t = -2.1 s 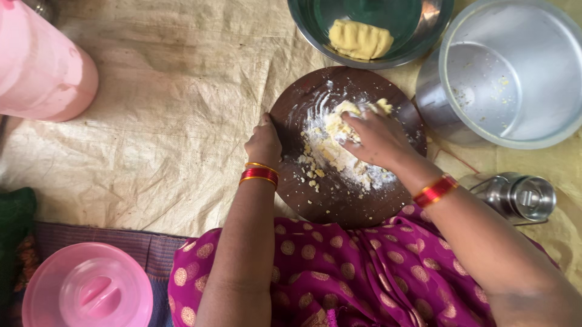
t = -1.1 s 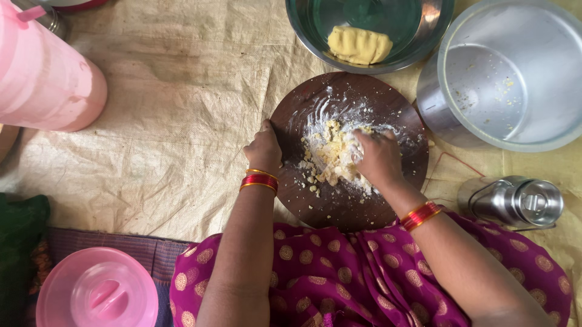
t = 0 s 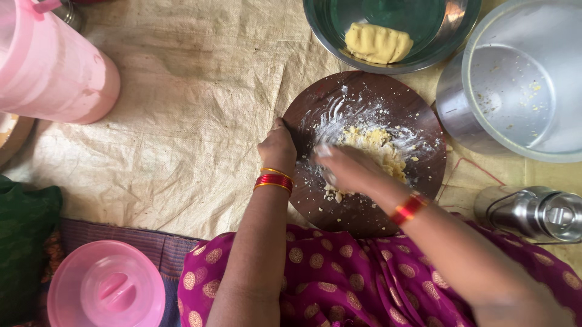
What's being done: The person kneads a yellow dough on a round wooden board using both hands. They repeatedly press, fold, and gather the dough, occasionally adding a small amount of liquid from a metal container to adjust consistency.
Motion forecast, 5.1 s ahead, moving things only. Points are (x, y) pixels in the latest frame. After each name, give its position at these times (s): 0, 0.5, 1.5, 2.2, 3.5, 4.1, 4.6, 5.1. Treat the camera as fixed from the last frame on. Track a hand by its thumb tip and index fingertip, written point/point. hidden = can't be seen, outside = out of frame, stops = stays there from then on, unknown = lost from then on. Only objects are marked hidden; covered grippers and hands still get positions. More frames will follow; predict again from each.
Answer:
crumbly yellow dough: (368, 154) (367, 154) (355, 163) (353, 151) (349, 157) (355, 154) (351, 136) (358, 143)
left hand: (282, 141)/(277, 123) (283, 142)/(278, 122) (279, 136)/(278, 122) (277, 137)/(280, 115) (280, 140)/(281, 114) (279, 137)/(281, 115) (279, 127)/(280, 120) (282, 123)/(284, 116)
right hand: (336, 175)/(324, 165) (360, 197)/(346, 195) (338, 177)/(334, 154) (342, 144)/(345, 121) (347, 127)/(353, 127) (363, 191)/(346, 163) (335, 138)/(338, 118) (382, 183)/(365, 175)

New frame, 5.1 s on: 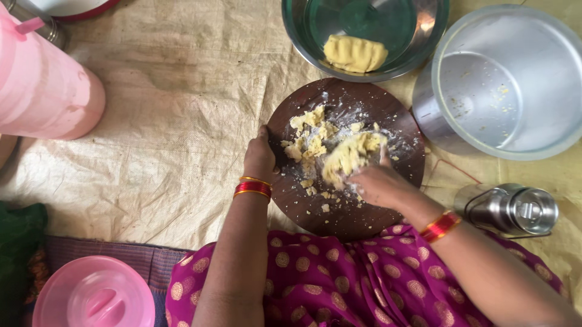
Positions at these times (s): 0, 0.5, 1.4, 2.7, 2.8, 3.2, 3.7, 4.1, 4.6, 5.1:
crumbly yellow dough: (338, 150) (334, 151) (328, 155) (343, 165) (340, 164) (338, 169) (332, 167) (331, 162) (328, 155) (326, 153)
left hand: (265, 133)/(267, 127) (265, 135)/(265, 125) (265, 143)/(262, 136) (268, 148)/(261, 133) (268, 144)/(262, 134) (267, 143)/(261, 134) (276, 162)/(260, 130) (272, 157)/(262, 125) stops
right hand: (363, 187)/(347, 180) (355, 181)/(343, 176) (299, 135)/(299, 108) (325, 153)/(320, 138) (325, 172)/(324, 144) (323, 203)/(315, 171) (321, 161)/(313, 157) (321, 155)/(323, 142) (327, 142)/(335, 135) (335, 139)/(336, 133)

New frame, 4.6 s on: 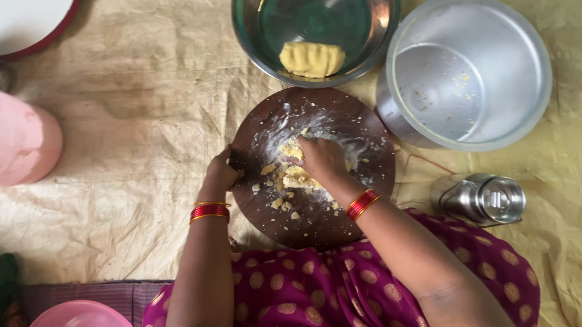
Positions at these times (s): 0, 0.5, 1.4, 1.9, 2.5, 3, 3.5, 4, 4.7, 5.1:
crumbly yellow dough: (300, 167) (298, 165) (301, 172) (303, 171) (310, 168) (316, 170) (308, 173) (312, 166) (315, 163) (309, 165)
left hand: (242, 174)/(230, 145) (247, 174)/(232, 145) (246, 174)/(233, 146) (245, 172)/(234, 147) (233, 161)/(229, 150) (258, 162)/(246, 155) (276, 162)/(289, 152) (282, 182)/(273, 175) (311, 190)/(281, 178) (288, 215)/(275, 180)
right hand: (297, 155)/(303, 148) (303, 152)/(305, 145) (332, 179)/(310, 173) (319, 167)/(314, 138) (332, 154)/(331, 132) (356, 138)/(350, 127) (310, 147)/(299, 136) (360, 176)/(346, 147) (330, 199)/(359, 157) (326, 191)/(346, 144)

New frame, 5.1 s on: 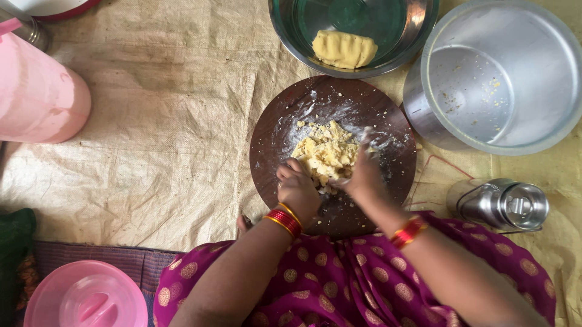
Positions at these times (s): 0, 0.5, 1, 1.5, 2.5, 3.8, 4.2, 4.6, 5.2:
left hand: (303, 200)/(293, 164) (299, 186)/(296, 182) (325, 208)/(320, 212) (344, 213)/(341, 216) (315, 154)/(314, 157) (273, 154)/(275, 117) (277, 152)/(296, 130) (284, 169)/(271, 118) (268, 156)/(268, 123)
right hand: (344, 179)/(368, 134) (364, 169)/(385, 132) (354, 158)/(353, 135) (357, 144)/(353, 131) (350, 146)/(349, 134) (338, 139)/(335, 125) (330, 117)/(319, 105) (302, 171)/(301, 139) (307, 161)/(307, 153)

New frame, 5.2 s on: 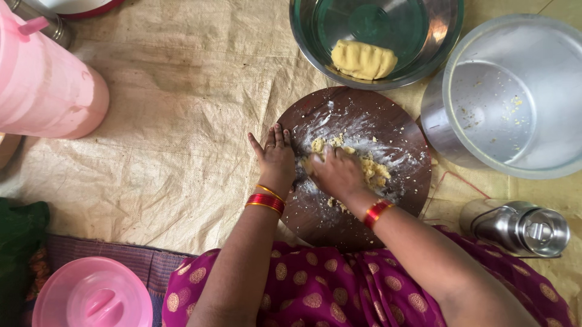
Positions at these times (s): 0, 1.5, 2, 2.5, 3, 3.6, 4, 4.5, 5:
left hand: (282, 163)/(284, 130) (279, 155)/(281, 128) (279, 155)/(283, 127) (279, 155)/(282, 128) (279, 155)/(284, 129) (276, 160)/(285, 129) (291, 155)/(286, 127) (286, 163)/(289, 131) (299, 173)/(294, 131)
right hand: (323, 170)/(322, 162) (380, 190)/(359, 164) (395, 170)/(402, 143) (392, 165)/(403, 153) (395, 139)/(400, 124) (335, 152)/(323, 143) (316, 170)/(308, 167) (323, 183)/(313, 174) (368, 139)/(362, 129)

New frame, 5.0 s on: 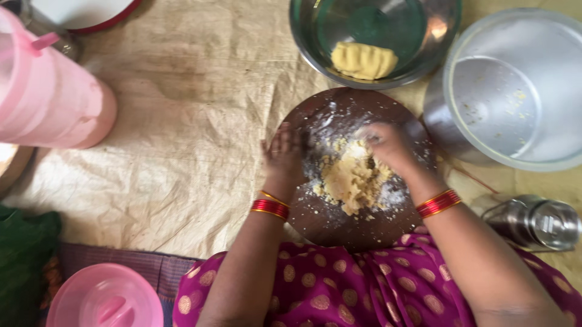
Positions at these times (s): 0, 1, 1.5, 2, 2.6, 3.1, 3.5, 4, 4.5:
crumbly yellow dough: (353, 175) (347, 180) (347, 182) (353, 179) (364, 181) (355, 164) (349, 161) (360, 170) (359, 175)
left hand: (300, 172)/(294, 131) (281, 156)/(289, 125) (289, 155)/(287, 127) (285, 159)/(291, 126) (283, 152)/(288, 123) (284, 156)/(289, 128) (284, 153)/(286, 129) (287, 154)/(290, 128) (291, 157)/(299, 129)
right hand: (367, 137)/(361, 127) (314, 198)/(341, 147) (320, 180)/(316, 171) (327, 155)/(333, 155) (360, 227)/(354, 183) (346, 179)/(349, 159) (336, 157)/(352, 144) (368, 202)/(347, 193) (376, 187)/(364, 174)

